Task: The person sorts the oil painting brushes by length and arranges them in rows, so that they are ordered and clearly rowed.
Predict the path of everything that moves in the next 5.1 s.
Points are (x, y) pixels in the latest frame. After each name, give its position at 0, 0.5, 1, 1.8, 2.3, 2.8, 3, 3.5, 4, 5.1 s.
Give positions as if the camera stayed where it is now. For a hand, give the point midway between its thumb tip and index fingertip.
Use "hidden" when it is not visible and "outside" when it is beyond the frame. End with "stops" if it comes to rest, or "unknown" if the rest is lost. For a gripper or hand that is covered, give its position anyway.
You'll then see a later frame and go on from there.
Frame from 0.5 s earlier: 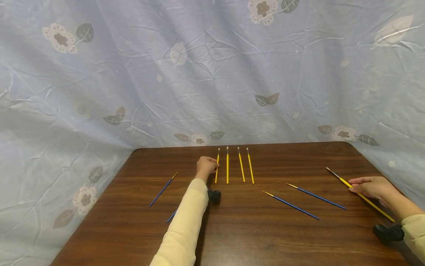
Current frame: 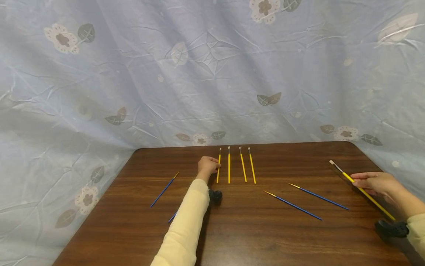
thick yellow paintbrush: hidden (345, 182) (323, 174) (288, 160) (276, 159) (269, 160) (268, 161) (266, 162) stops

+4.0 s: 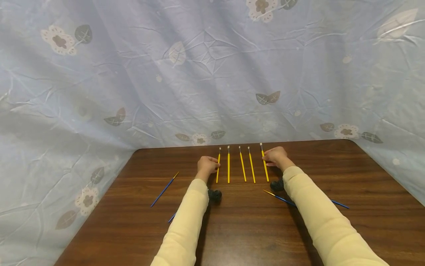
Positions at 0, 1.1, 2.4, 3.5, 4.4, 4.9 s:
left hand: (219, 163) (219, 163) (219, 161) (200, 172) (189, 190) (188, 193)
right hand: (262, 156) (262, 156) (264, 153) (277, 169) (286, 191) (286, 196)

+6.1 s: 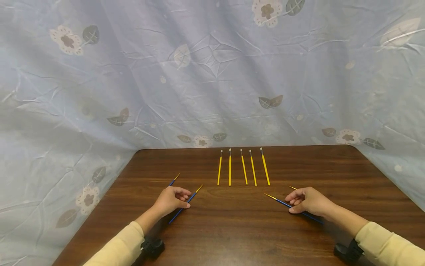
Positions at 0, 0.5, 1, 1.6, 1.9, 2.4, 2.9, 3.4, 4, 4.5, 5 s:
thin blue paintbrush: (186, 204) (186, 204) (186, 202) (188, 200) (193, 203) (206, 209) (218, 210) (223, 213) (226, 215) stops
thin blue paintbrush: (295, 208) (295, 208) (294, 207) (294, 205) (289, 200) (283, 203) (270, 209) (261, 211) (256, 213) stops
left hand: (190, 200) (190, 201) (190, 200) (191, 196) (197, 197) (210, 201) (220, 202) (224, 203) (227, 206) (228, 206) (229, 209)
right hand: (286, 206) (287, 206) (286, 205) (287, 202) (283, 198) (275, 199) (263, 203) (256, 203) (253, 208) (250, 208) (249, 209)

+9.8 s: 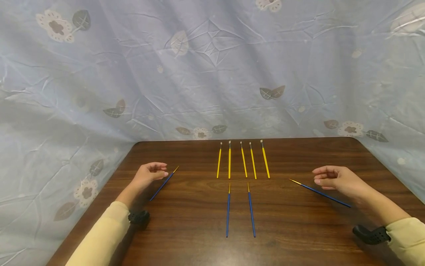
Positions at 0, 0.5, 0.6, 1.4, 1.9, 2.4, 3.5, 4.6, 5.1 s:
thin blue paintbrush: (164, 184) (164, 184) (164, 184) (164, 184) (164, 183) (164, 183) (164, 181) (165, 183) (174, 187)
thin blue paintbrush: (320, 193) (320, 193) (320, 193) (320, 193) (325, 192) (327, 193) (330, 195) (321, 180) (303, 178)
right hand: (312, 176) (316, 177) (315, 178) (310, 183) (308, 186) (307, 187) (307, 188) (306, 181) (298, 181)

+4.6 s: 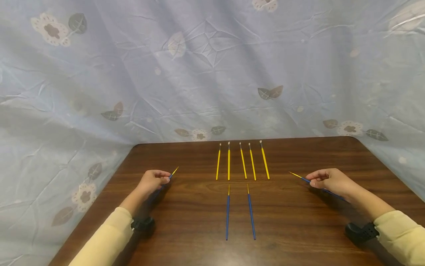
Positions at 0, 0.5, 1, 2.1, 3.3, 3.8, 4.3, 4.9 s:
thin blue paintbrush: (163, 185) (173, 190) (185, 198) (205, 208) (211, 209) (212, 210) stops
thin blue paintbrush: (318, 186) (311, 188) (299, 195) (276, 209) (265, 211) stops
left hand: (170, 177) (180, 179) (191, 186) (208, 195) (213, 198) stops
right hand: (306, 182) (298, 182) (288, 188) (267, 198) (260, 202) stops

